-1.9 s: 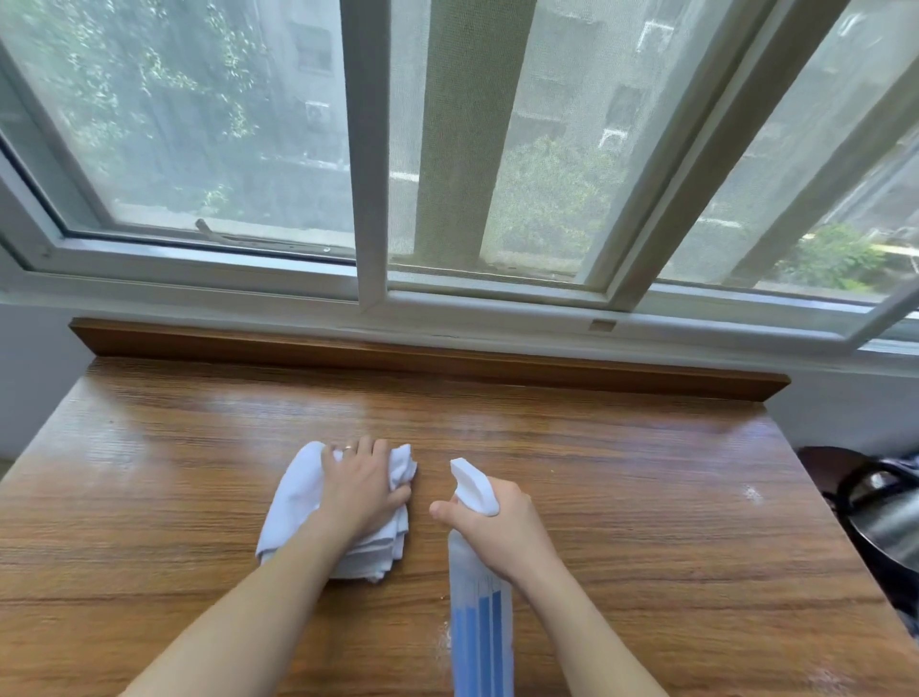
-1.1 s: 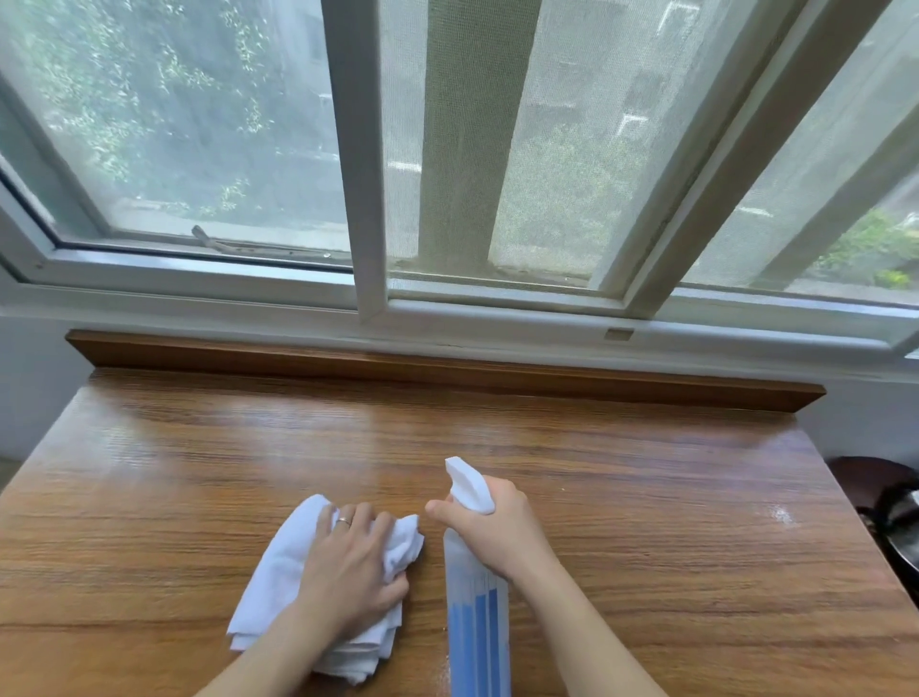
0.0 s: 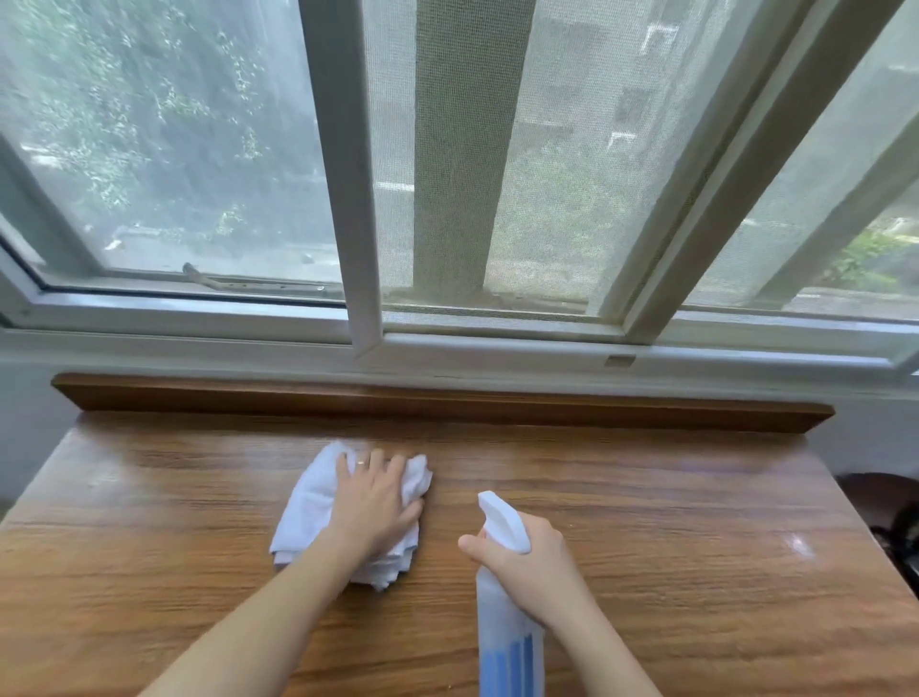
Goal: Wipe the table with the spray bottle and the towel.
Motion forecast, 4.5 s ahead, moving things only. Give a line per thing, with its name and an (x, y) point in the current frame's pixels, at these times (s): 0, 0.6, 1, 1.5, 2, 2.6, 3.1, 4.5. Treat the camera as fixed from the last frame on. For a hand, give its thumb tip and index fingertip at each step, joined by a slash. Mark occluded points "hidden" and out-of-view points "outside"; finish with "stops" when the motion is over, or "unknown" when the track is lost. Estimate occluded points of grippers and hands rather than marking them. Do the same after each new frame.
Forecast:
white folded towel: (352, 514) (337, 585) (339, 582) (399, 474) (397, 534) (410, 478) (401, 537) (393, 597)
spray bottle with blue liquid: (508, 621) (504, 614) (516, 616) (538, 598) (549, 597) (556, 595) (561, 605) (571, 645)
left hand: (414, 505)/(390, 489) (406, 558)/(386, 534) (407, 564)/(374, 535) (446, 453)/(416, 450) (453, 518)/(428, 501) (458, 463)/(431, 453) (456, 523)/(431, 506) (459, 583)/(436, 557)
right hand: (463, 536)/(489, 553) (463, 518)/(488, 540) (474, 517)/(497, 535) (494, 508)/(513, 514) (508, 505)/(523, 524) (508, 513)/(542, 536) (514, 520)/(549, 539) (519, 544)/(556, 564)

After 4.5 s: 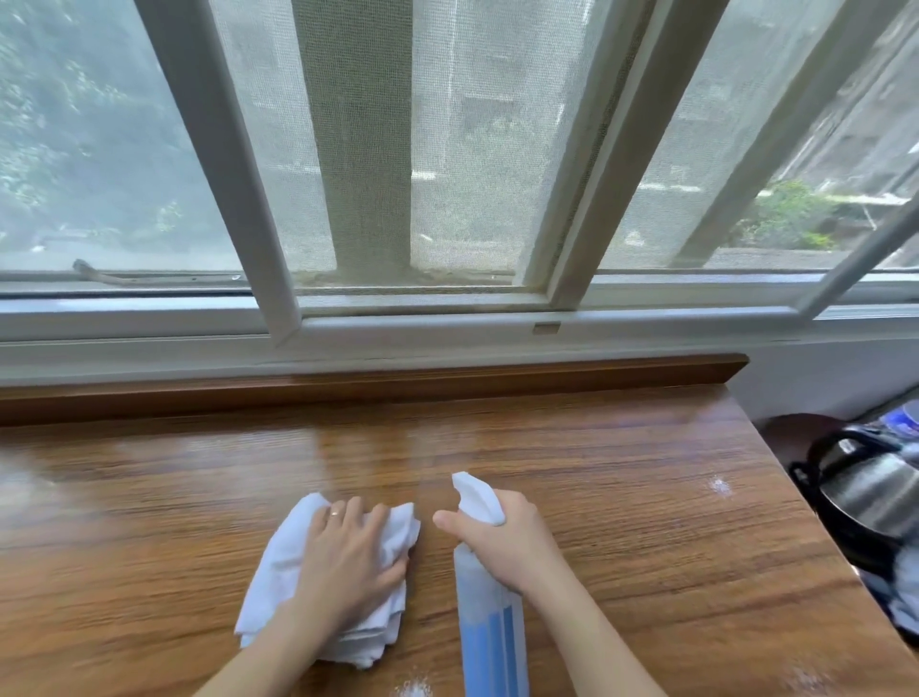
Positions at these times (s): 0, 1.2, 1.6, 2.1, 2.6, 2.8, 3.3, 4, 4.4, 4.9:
white folded towel: (330, 581) (305, 608) (337, 508) (330, 575) (322, 607) (323, 607) (327, 598) outside outside (354, 652)
spray bottle with blue liquid: (488, 602) (501, 659) outside outside outside outside outside outside outside outside
left hand: (398, 559)/(375, 537) (372, 579)/(348, 555) (392, 480)/(370, 460) (399, 563)/(377, 536) (401, 578)/(383, 542) (401, 579)/(384, 534) (406, 563)/(381, 532) outside/(403, 668) outside/(407, 672) (423, 620)/(385, 600)
right hand: (436, 513)/(476, 528) (444, 559)/(486, 583) (439, 621)/(483, 643) outside outside outside outside outside outside outside

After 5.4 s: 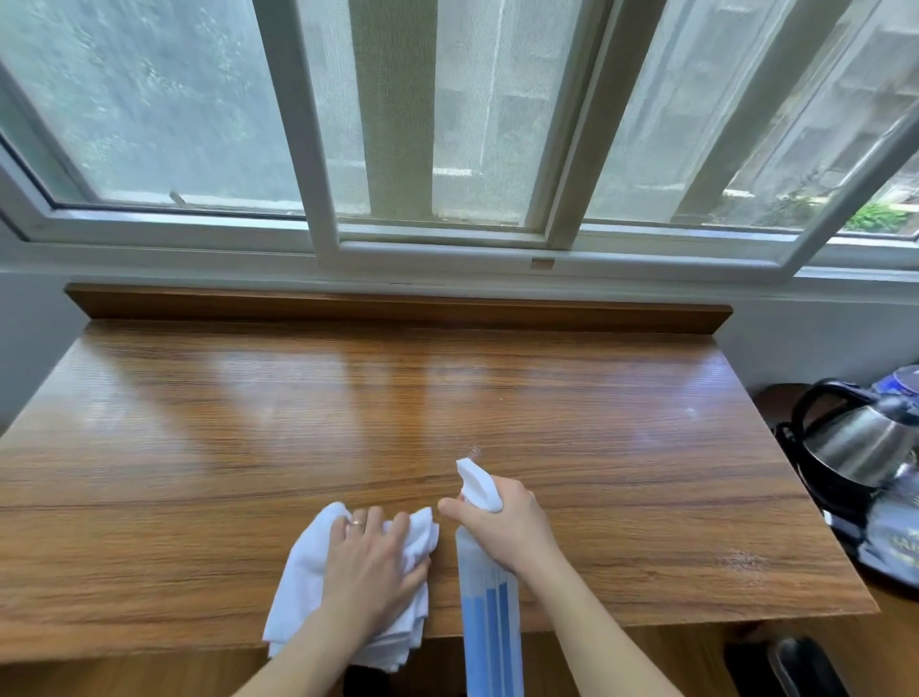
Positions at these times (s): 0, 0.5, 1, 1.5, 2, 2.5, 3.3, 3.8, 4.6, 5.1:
white folded towel: (353, 588) (367, 531) (368, 586) (377, 647) (380, 582) (380, 655) (380, 619) (390, 601) (389, 556) (390, 570)
spray bottle with blue liquid: (488, 586) (493, 589) (494, 603) (492, 629) (501, 631) (499, 641) (513, 654) (529, 636) (525, 607) (543, 609)
left hand: (419, 561)/(393, 538) (425, 500)/(397, 491) (435, 557)/(409, 543) (446, 629)/(421, 607) (439, 543)/(414, 536) (448, 632)/(417, 613) (449, 593)/(417, 580) (457, 562)/(424, 556) (450, 519)/(416, 510) (451, 528)/(417, 517)
right hand: (443, 497)/(468, 513) (448, 503)/(473, 516) (450, 511)/(471, 525) (437, 536)/(467, 549) (449, 537)/(473, 555) (448, 546)/(471, 556) (462, 557)/(491, 575) (480, 537)/(503, 550) (480, 512)/(503, 530) (494, 516)/(515, 529)

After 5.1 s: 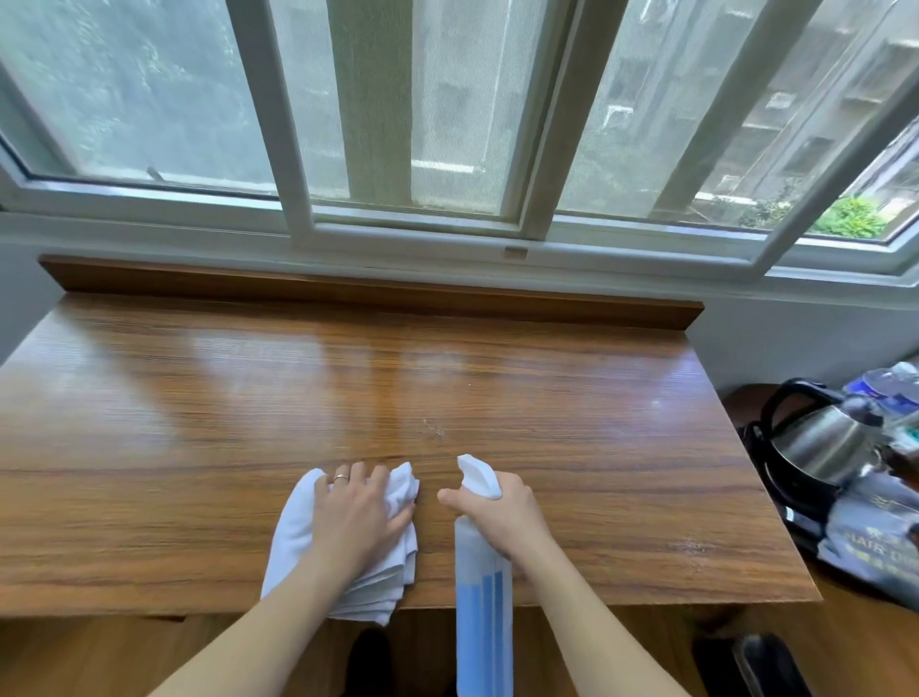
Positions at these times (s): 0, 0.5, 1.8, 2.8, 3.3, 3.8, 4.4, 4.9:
white folded towel: (345, 543) (367, 582) (389, 533) (396, 457) (392, 482) (398, 424) (383, 473) (402, 402)
spray bottle with blue liquid: (482, 581) (487, 574) (499, 531) (498, 490) (491, 468) (481, 450) (470, 452) (489, 419)
left hand: (408, 505)/(376, 494) (436, 561)/(407, 547) (453, 522)/(431, 487) (453, 446)/(427, 429) (454, 461)/(430, 444) (451, 399)/(431, 381) (447, 461)/(423, 442) (446, 380)/(427, 383)
right hand: (441, 491)/(463, 505) (448, 482)/(472, 503) (461, 452)/(487, 472) (463, 415)/(482, 431) (454, 392)/(474, 411) (451, 381)/(465, 394) (437, 378)/(454, 396) (453, 361)/(465, 373)

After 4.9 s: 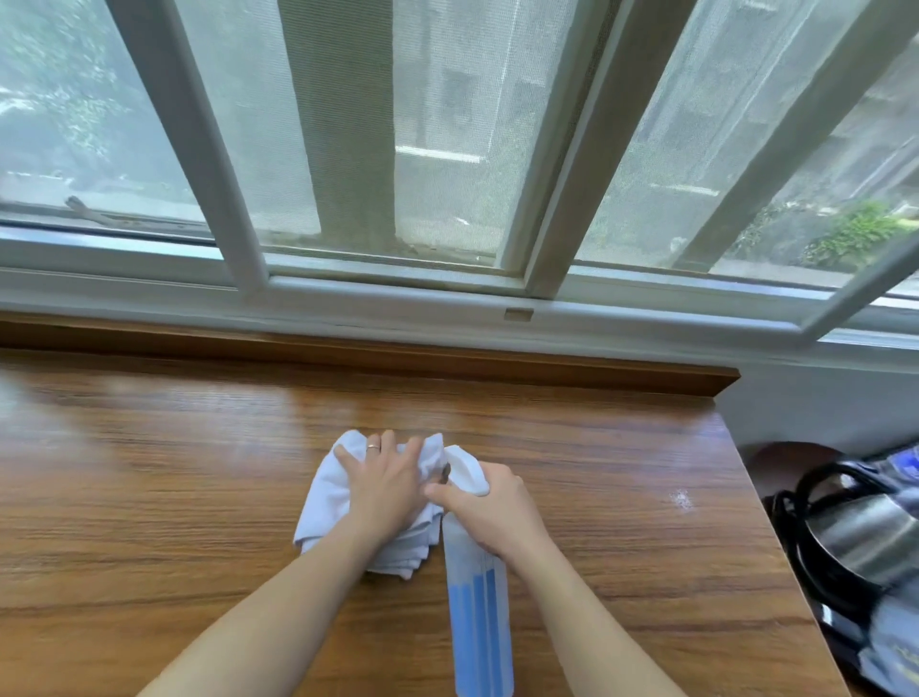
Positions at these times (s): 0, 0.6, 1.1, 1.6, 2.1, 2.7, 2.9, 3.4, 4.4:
white folded towel: (372, 504) (365, 537) (372, 511) (384, 431) (380, 527) (392, 446) (391, 432) (387, 499) (388, 501)
spray bottle with blue liquid: (475, 576) (481, 545) (483, 525) (486, 512) (498, 515) (507, 521) (517, 529) (525, 551) (530, 548)
left hand: (426, 477)/(405, 474) (438, 527)/(416, 491) (439, 495)/(411, 476) (441, 398)/(415, 376) (443, 519)/(422, 489) (446, 415)/(421, 404) (447, 398)/(422, 379) (447, 482)/(421, 463) (447, 483)/(422, 462)
right hand: (431, 486)/(447, 500) (436, 455)/(458, 473) (444, 442)/(450, 443) (446, 433)/(463, 449) (460, 429)/(481, 449) (470, 439)/(487, 457) (477, 448)/(503, 465) (485, 456)/(507, 479) (495, 451)/(513, 476)

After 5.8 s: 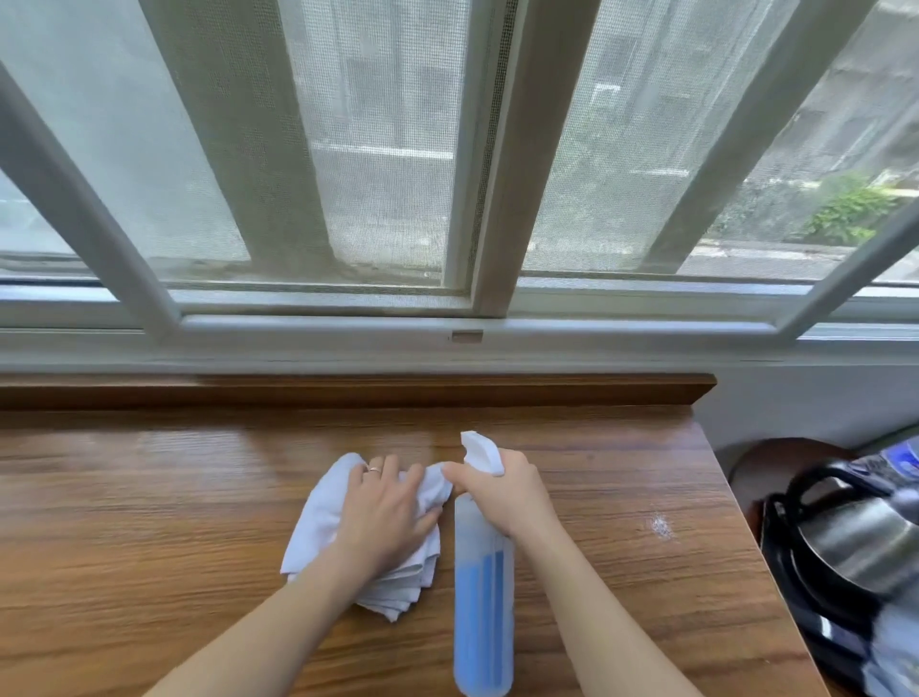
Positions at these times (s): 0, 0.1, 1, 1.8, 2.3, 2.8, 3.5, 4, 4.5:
white folded towel: (368, 535) (368, 528) (377, 535) (386, 486) (374, 552) (367, 579) (371, 576) (371, 602) (366, 599)
spray bottle with blue liquid: (484, 565) (484, 564) (493, 582) (499, 596) (498, 611) (504, 637) (502, 691) outside outside
left hand: (433, 505)/(407, 489) (436, 492)/(409, 477) (443, 503)/(416, 489) (446, 449)/(422, 426) (443, 518)/(413, 507) (439, 544)/(413, 524) (429, 563)/(409, 511) (428, 580)/(411, 532) (421, 577)/(403, 530)
right hand: (448, 463)/(462, 481) (449, 463)/(462, 482) (459, 476)/(471, 497) (463, 490)/(480, 516) (461, 503)/(483, 526) (461, 524)/(488, 550) (455, 564)/(486, 590) (435, 580)/(459, 612) (423, 657)/(450, 690)

